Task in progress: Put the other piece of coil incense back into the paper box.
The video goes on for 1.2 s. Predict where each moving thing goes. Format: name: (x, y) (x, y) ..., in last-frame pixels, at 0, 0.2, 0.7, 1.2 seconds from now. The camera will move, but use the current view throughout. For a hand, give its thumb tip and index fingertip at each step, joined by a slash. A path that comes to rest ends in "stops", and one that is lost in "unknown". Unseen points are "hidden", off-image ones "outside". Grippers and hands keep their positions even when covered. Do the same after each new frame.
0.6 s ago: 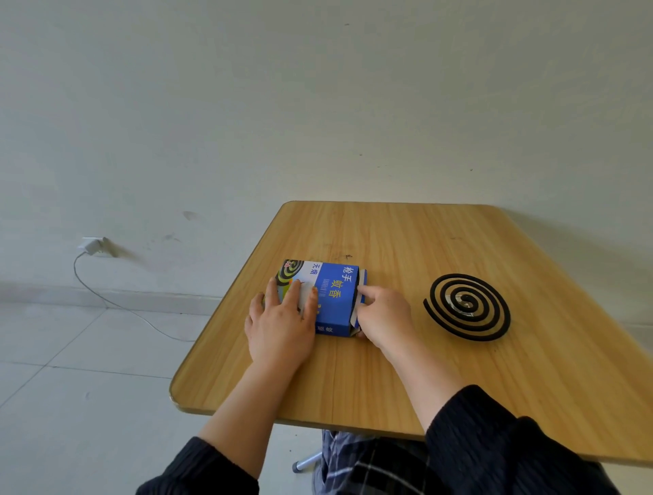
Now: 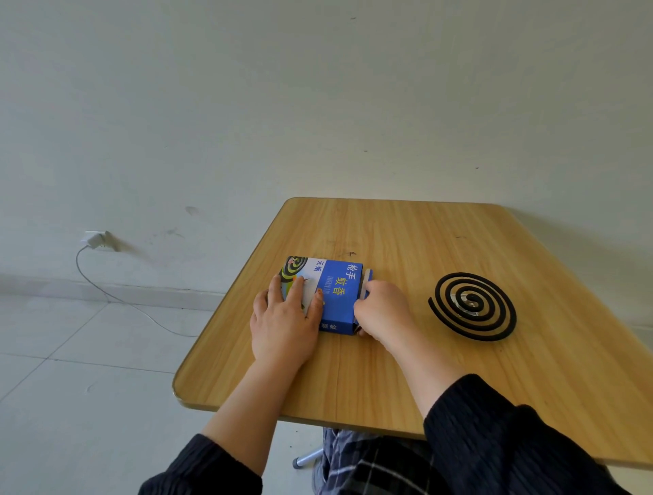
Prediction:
blue and white paper box: (322, 291) (322, 291) (328, 288) (347, 283)
left hand: (318, 291)/(296, 272) (319, 290)/(296, 271) (328, 294)/(309, 273) (352, 286)/(329, 267)
right hand: (361, 305)/(356, 305) (362, 301)/(352, 302) (369, 301)/(358, 280) (380, 298)/(374, 289)

